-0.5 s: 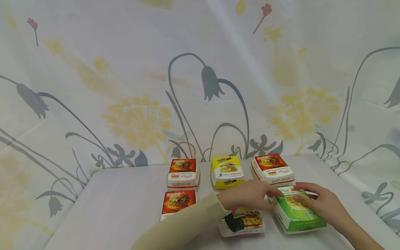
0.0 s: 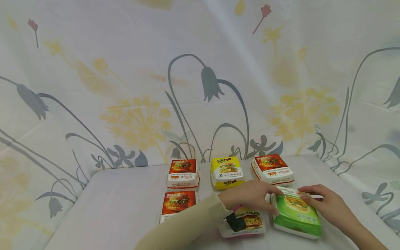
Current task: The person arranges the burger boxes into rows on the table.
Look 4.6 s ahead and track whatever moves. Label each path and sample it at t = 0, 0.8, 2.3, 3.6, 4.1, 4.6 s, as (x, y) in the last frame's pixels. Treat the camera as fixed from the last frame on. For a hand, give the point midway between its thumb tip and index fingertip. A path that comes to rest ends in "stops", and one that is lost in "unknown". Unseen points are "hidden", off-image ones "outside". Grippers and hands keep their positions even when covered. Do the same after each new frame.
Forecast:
left hand: (282, 203) (286, 207) (282, 204) (290, 202) (292, 203) unknown

